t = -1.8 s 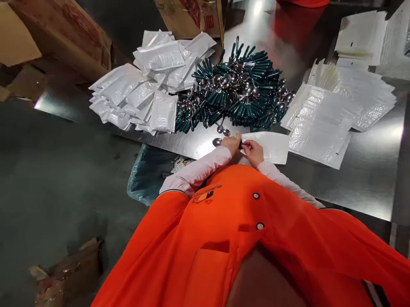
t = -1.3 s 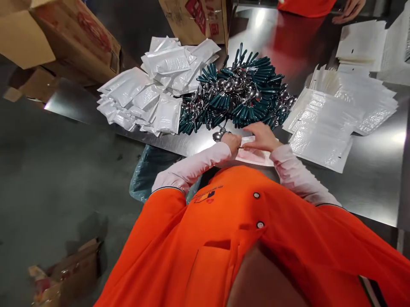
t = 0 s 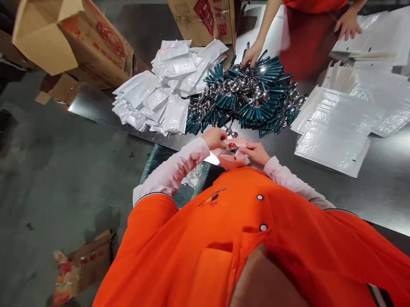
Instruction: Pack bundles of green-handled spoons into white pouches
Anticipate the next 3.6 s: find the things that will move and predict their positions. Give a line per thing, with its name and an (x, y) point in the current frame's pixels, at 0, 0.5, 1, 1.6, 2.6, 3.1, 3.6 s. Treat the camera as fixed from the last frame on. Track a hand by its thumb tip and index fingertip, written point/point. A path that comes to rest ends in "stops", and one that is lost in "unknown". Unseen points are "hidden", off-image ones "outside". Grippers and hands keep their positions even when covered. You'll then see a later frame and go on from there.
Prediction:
white padded pouch: (232, 156) (240, 151) (237, 154) (234, 147) (235, 153) (228, 147) (180, 112)
left hand: (227, 148)/(223, 144) (228, 134)/(226, 137) (242, 135)/(243, 132) (189, 156)/(190, 160) (227, 142)/(225, 132) (227, 143)/(229, 141) (177, 113)/(171, 103)
right hand: (238, 150)/(240, 153) (243, 138)/(244, 145) (238, 140)/(238, 141) (240, 137)/(241, 138) (245, 138)/(245, 136) (236, 130)/(236, 134) (228, 127)/(231, 127)

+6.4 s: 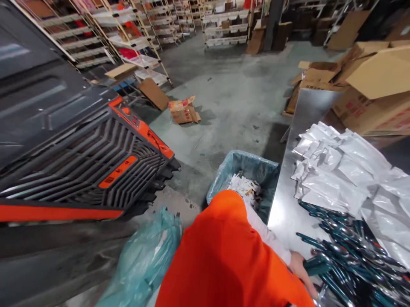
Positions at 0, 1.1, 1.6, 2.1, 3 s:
bundle of green-handled spoons: hidden hidden outside (284, 230) (329, 239)

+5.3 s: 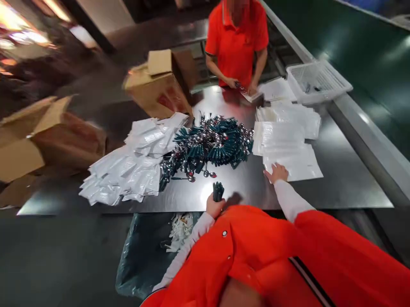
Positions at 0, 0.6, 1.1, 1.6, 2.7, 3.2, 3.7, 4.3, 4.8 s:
bundle of green-handled spoons: (218, 194) (222, 196) (227, 197) (234, 197) hidden (217, 200) (217, 198) (213, 193) (208, 187)
white padded pouch: (295, 169) (289, 171) (286, 172) (283, 163) hidden hidden (247, 186) (236, 187) (209, 193)
left hand: (224, 196)/(222, 197) (228, 202)/(226, 200) (232, 204)/(230, 203) (240, 203)/(238, 201) unknown

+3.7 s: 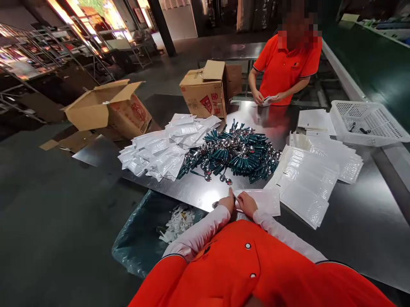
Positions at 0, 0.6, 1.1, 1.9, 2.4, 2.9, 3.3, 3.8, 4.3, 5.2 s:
bundle of green-handled spoons: (225, 203) (226, 196) (226, 188) hidden hidden hidden hidden hidden hidden hidden
white padded pouch: (259, 202) (250, 198) (225, 194) (231, 200) (228, 198) (228, 198) (235, 201) (236, 201) (234, 202) (172, 158)
left hand: (230, 205)/(230, 190) (232, 187)/(230, 183) (231, 174)/(232, 159) (234, 187)/(232, 184) unknown
right hand: (238, 198)/(237, 201) (229, 185)/(235, 181) (217, 189)/(218, 182) (232, 188)/(231, 189) (230, 187)/(235, 193) (233, 187)/(234, 193) (239, 189)/(239, 192) (242, 186)/(242, 186) (235, 191)/(237, 194) (235, 190)/(237, 193)

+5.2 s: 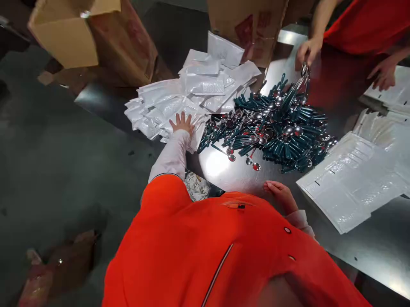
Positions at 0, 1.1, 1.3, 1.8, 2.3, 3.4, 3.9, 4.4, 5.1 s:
bundle of green-handled spoons: hidden (246, 149) (247, 150) (250, 143) (259, 167) (255, 158) (255, 159) (270, 179) (270, 182)
left hand: (193, 117)/(188, 112) (231, 156)/(228, 147) (228, 150)/(226, 142) (248, 147)/(242, 136) (264, 182)/(262, 164) (270, 163)/(266, 158) (272, 166)/(263, 166) (277, 178)/(270, 177) (274, 178)/(271, 177)
right hand: (267, 184)/(265, 183) (249, 146)/(249, 147) (256, 152)/(251, 148) (247, 148)/(248, 145) (249, 168)/(253, 166) (282, 166)/(267, 166) (284, 159)/(268, 162) (260, 201)/(267, 169) (259, 201)/(266, 171)

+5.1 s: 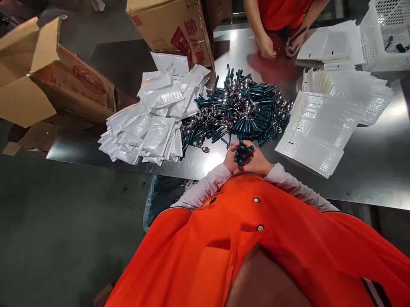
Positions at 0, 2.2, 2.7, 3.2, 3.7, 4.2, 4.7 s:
bundle of green-handled spoons: (242, 154) (250, 150) (246, 170) (246, 172) stops
white padded pouch: hidden (312, 157) (296, 159) (284, 160) (276, 161) stops
left hand: (248, 151)/(245, 151) (252, 161)/(250, 157) (252, 167)/(248, 167) (255, 178)/(249, 170) stops
right hand: (234, 172)/(233, 146) (250, 142)/(254, 134) unknown

